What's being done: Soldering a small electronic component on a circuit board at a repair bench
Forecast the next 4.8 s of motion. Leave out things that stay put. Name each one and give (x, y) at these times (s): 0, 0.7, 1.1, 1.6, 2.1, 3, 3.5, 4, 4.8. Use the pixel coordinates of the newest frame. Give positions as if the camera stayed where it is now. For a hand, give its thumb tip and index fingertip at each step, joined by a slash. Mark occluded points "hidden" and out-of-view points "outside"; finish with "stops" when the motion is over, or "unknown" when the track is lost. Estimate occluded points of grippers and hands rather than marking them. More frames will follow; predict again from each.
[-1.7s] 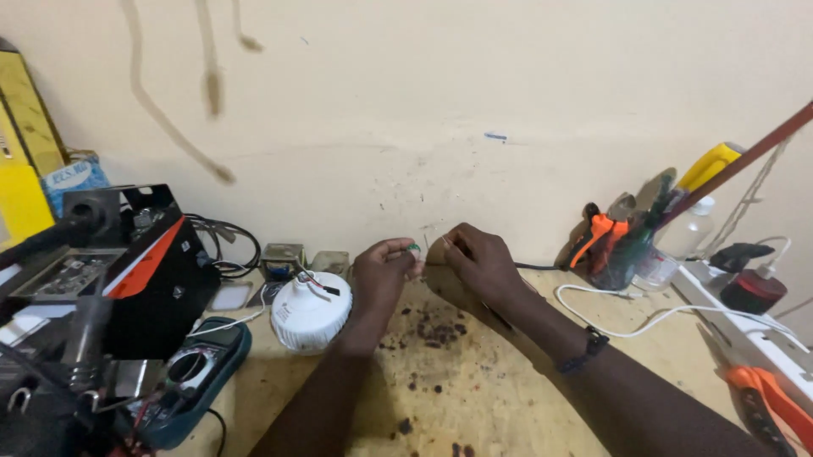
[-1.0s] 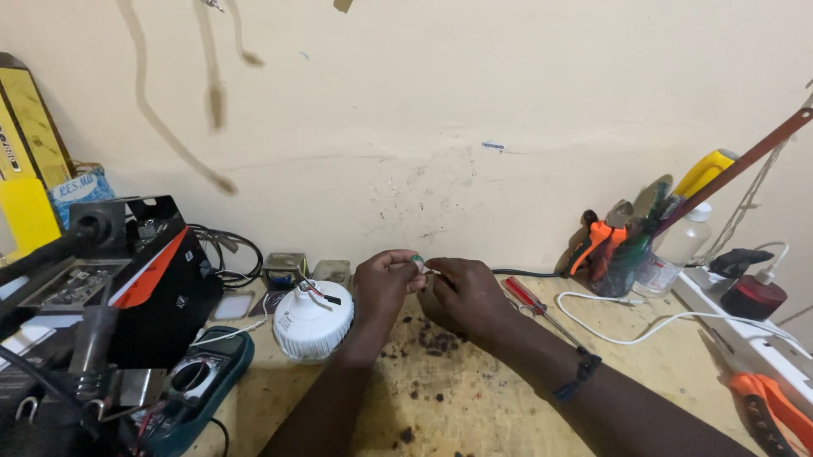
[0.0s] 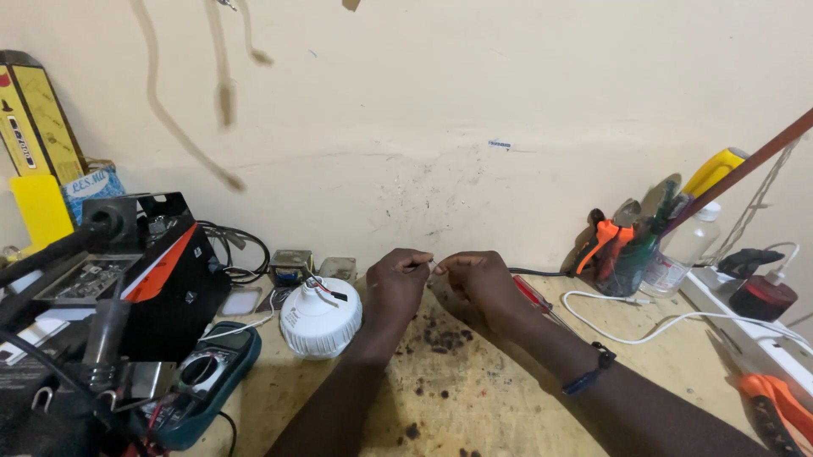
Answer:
right hand: (453, 272)/(436, 274) (449, 281)/(452, 284) (452, 277)/(440, 275) (454, 271)/(441, 271) (440, 295)/(449, 282) (450, 271)/(438, 262) (457, 260)/(446, 256) (441, 271)/(434, 259) (442, 261)/(436, 256)

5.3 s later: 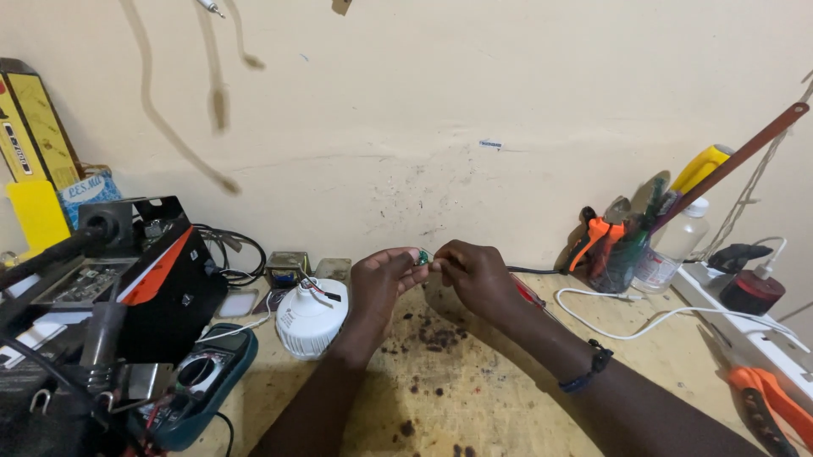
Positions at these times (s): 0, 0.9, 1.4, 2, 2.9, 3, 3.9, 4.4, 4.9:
small green circuit board with thin wires: (423, 256) (423, 256) (426, 261) (426, 262) (433, 270) (430, 267) (429, 268) (435, 270) (420, 256)
left hand: (411, 254)/(415, 252) (416, 254)/(419, 249) (421, 261)/(424, 250) (421, 263)/(424, 251) (427, 275)/(431, 265) (424, 270)/(427, 262) (425, 272)/(428, 264) (429, 273)/(433, 259) (410, 258)/(421, 247)
right hand: (439, 261)/(436, 265) (444, 264)/(433, 259) (451, 258)/(436, 258) (449, 262)/(436, 258) (444, 273)/(440, 272) (448, 266)/(441, 271) (458, 269)/(441, 271) (441, 272)/(443, 276) (462, 249)/(453, 243)

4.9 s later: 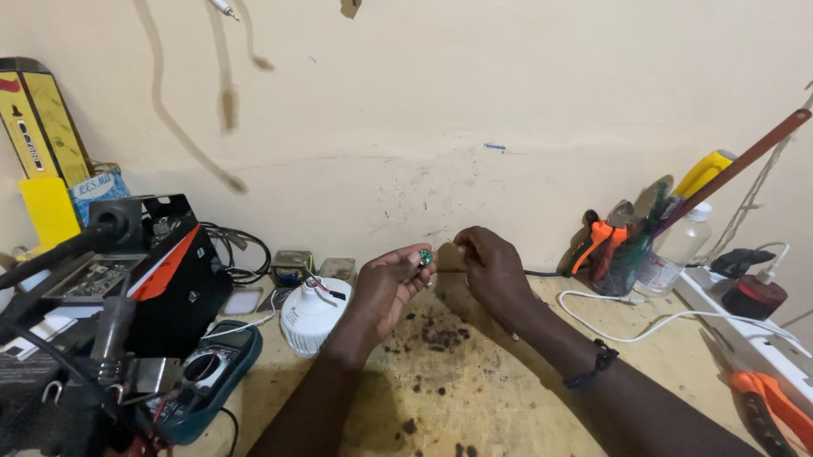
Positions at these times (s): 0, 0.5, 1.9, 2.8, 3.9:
left hand: (415, 257)/(425, 248) (418, 257)/(430, 247) (415, 258)/(422, 248) (420, 264)/(423, 262) (405, 265)/(406, 262)
right hand: (466, 250)/(457, 243) (468, 255)/(455, 248) (458, 252)/(447, 242) (460, 257)/(446, 246) (390, 239)/(387, 249)

